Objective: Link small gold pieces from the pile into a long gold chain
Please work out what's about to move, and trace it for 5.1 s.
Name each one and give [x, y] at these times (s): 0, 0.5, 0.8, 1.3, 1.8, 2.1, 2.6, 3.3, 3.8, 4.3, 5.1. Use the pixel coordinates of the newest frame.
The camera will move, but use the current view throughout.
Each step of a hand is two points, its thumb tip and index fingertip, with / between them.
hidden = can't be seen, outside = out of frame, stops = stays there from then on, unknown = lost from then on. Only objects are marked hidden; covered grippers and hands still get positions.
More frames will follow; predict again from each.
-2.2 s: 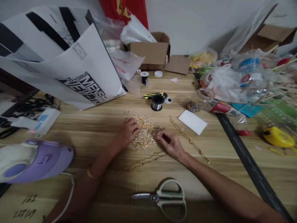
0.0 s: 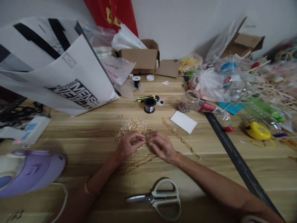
small gold piece: [145, 140] [142, 137] [143, 139] [141, 134] [145, 136] [146, 138] [143, 136] [141, 135] [144, 135] stops
left hand: [145, 141]/[145, 140] [142, 138]/[143, 140] [143, 138]/[142, 141] [140, 136]/[138, 143] [145, 137]/[141, 139] [148, 139]/[145, 139] [144, 135]/[140, 143] [141, 134]/[140, 143] [145, 135]/[143, 143] stops

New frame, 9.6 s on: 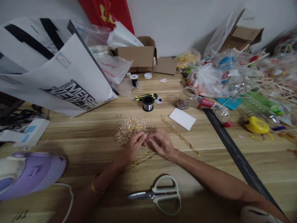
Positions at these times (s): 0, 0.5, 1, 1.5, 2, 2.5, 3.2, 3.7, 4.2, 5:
right hand: [150, 140]/[149, 141] [148, 140]/[147, 138] [148, 140]/[148, 140] [149, 139]/[148, 141] [149, 139]/[149, 140] [150, 138]/[149, 140] [150, 139]/[149, 141] [160, 130]/[158, 132] [166, 122]/[162, 125] [149, 146]/[146, 137]

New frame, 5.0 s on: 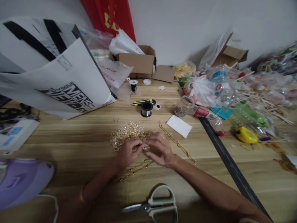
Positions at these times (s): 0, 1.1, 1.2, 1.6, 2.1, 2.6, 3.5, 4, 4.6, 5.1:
left hand: [144, 144]/[143, 150] [143, 145]/[143, 150] [141, 142]/[142, 147] [126, 129]/[128, 130] [130, 128]/[130, 130] [130, 129]/[130, 131] [133, 134]/[133, 137] [137, 142]/[137, 143] [138, 140]/[137, 142] [143, 142]/[141, 145]
right hand: [147, 153]/[145, 144] [148, 148]/[145, 148] [148, 147]/[146, 147] stops

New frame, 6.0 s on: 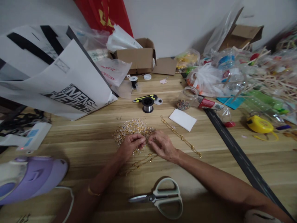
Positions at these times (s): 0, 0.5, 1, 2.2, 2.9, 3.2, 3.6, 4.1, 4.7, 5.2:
right hand: [150, 142]/[150, 143] [150, 142]/[150, 144] [150, 142]/[149, 144] [150, 142]/[149, 144] [150, 141]/[149, 144] [150, 142]/[149, 143] [150, 142]/[149, 143] [150, 142]/[149, 144] [151, 139]/[150, 141] [153, 134]/[153, 136]

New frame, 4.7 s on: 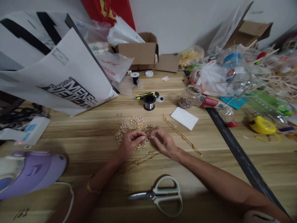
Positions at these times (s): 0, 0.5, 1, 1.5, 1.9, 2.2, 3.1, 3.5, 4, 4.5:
left hand: [147, 137]/[146, 137] [144, 139]/[144, 142] [143, 142]/[141, 146] [144, 143]/[142, 146] [143, 142]/[142, 147] [144, 147]/[143, 151] [145, 144]/[143, 147] [144, 143]/[142, 146] [137, 138]/[138, 141] [136, 136]/[138, 137]

